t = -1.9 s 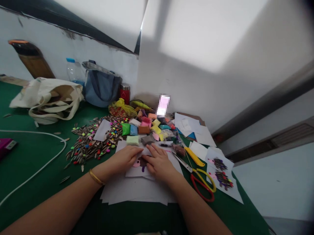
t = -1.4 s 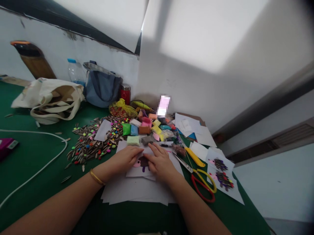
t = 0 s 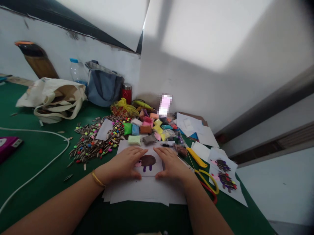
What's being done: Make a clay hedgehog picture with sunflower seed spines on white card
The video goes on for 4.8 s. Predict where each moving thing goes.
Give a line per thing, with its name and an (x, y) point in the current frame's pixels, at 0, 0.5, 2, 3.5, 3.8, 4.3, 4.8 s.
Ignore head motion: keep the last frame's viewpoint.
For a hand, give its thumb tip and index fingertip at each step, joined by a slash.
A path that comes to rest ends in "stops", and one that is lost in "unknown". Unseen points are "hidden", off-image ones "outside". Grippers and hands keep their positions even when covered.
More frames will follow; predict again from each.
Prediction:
handful of sunflower seeds: hidden hidden (144, 152) (126, 146) stops
left hand: (140, 179)/(149, 152) (123, 137)/(123, 136) (145, 147)/(146, 148) (131, 140)/(128, 142) stops
right hand: (156, 178)/(153, 149) (153, 174)/(152, 149) (150, 157)/(148, 155) (147, 156)/(144, 155) (145, 156)/(142, 156) (143, 157)/(140, 156) (142, 157)/(139, 158)

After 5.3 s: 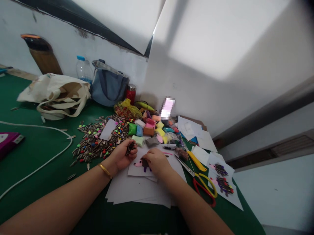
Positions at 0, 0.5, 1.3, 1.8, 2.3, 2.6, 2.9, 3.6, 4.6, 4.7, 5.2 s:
handful of sunflower seeds: (130, 148) (130, 147) (131, 147) (134, 156) hidden hidden hidden hidden hidden hidden hidden
sunflower seed: hidden hidden hidden (145, 151) (152, 157) (146, 158) (143, 159) stops
left hand: (135, 141)/(133, 143) (135, 141)/(133, 143) (136, 140)/(133, 143) (144, 147)/(140, 152) (137, 154)/(138, 157) (137, 154)/(138, 157) (138, 154)/(138, 158) (136, 156)/(139, 158) stops
right hand: (146, 158)/(141, 157) (150, 176)/(151, 151) (152, 166)/(148, 150) (147, 151)/(146, 152) (155, 156)/(153, 156) (150, 159)/(147, 159) (148, 159)/(143, 158) (145, 159)/(142, 157) (144, 157)/(142, 157) stops

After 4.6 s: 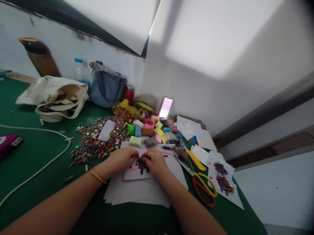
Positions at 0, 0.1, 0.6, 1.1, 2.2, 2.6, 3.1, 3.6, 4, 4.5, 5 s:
right hand: (143, 157)/(141, 158) (143, 157)/(141, 158) (143, 157)/(140, 157) (142, 157)/(140, 157) (162, 159)/(154, 153) (147, 159)/(145, 156) (145, 160)/(143, 160) (148, 160)/(145, 158) (148, 159)/(145, 159) (149, 159)/(144, 156) (153, 155)/(148, 152)

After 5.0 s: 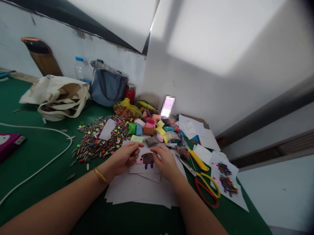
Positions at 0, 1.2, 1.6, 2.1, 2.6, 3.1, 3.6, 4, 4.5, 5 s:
sunflower seed: hidden hidden hidden hidden hidden hidden (146, 155) (152, 152) (149, 153) (149, 153)
left hand: (141, 144)/(143, 146) (143, 150)/(142, 154) (137, 152)/(138, 154) (138, 153)/(139, 156) (139, 143)/(143, 147) (144, 150)/(146, 155) (148, 153)/(143, 159) (140, 150)/(141, 151) (137, 155)/(140, 155) (137, 155)/(140, 156)
right hand: (154, 154)/(149, 151) (150, 156)/(149, 157) (149, 156)/(148, 158) (148, 156)/(147, 158) (148, 156)/(147, 155) (142, 162)/(138, 160) (149, 155)/(148, 156) (155, 150)/(153, 151) (151, 152)/(150, 153) (151, 152)/(149, 153)

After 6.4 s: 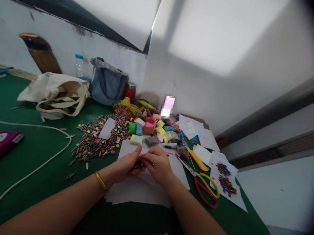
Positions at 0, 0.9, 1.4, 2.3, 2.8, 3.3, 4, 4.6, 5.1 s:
handful of sunflower seeds: (138, 164) hidden hidden hidden (134, 157) (138, 166) hidden hidden hidden
left hand: (143, 145)/(145, 165) (139, 146)/(140, 149) (139, 147)/(141, 150) (139, 153)/(136, 160) (138, 139)/(146, 153) (145, 147)/(149, 167) (148, 154)/(143, 162) (133, 143)/(135, 144) (133, 145)/(137, 146)
right hand: (144, 158)/(140, 156) (151, 157)/(147, 156) (149, 157)/(147, 157) (148, 156)/(146, 156) (151, 154)/(148, 152) (143, 163)/(142, 163) (148, 159)/(144, 158) (151, 160)/(146, 158) (146, 161)/(143, 160)

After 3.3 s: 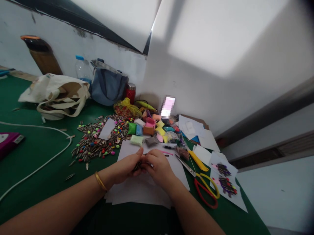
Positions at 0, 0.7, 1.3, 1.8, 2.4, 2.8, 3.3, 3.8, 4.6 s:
sunflower seed: hidden hidden hidden hidden hidden hidden (144, 155) (150, 156) (146, 158)
left hand: (145, 148)/(149, 167) (148, 154)/(143, 162) (133, 143)/(135, 144) (133, 146)/(137, 147) (133, 147)/(137, 147) (134, 147)/(139, 146) (145, 154)/(148, 146) (136, 146)/(139, 145) (134, 150)/(137, 150)
right hand: (143, 164)/(142, 163) (148, 159)/(144, 159) (151, 161)/(145, 159) (146, 161)/(143, 161) (145, 161)/(142, 161) (144, 161)/(141, 161) (147, 159)/(143, 155) (154, 158)/(149, 156) (150, 160)/(147, 159)

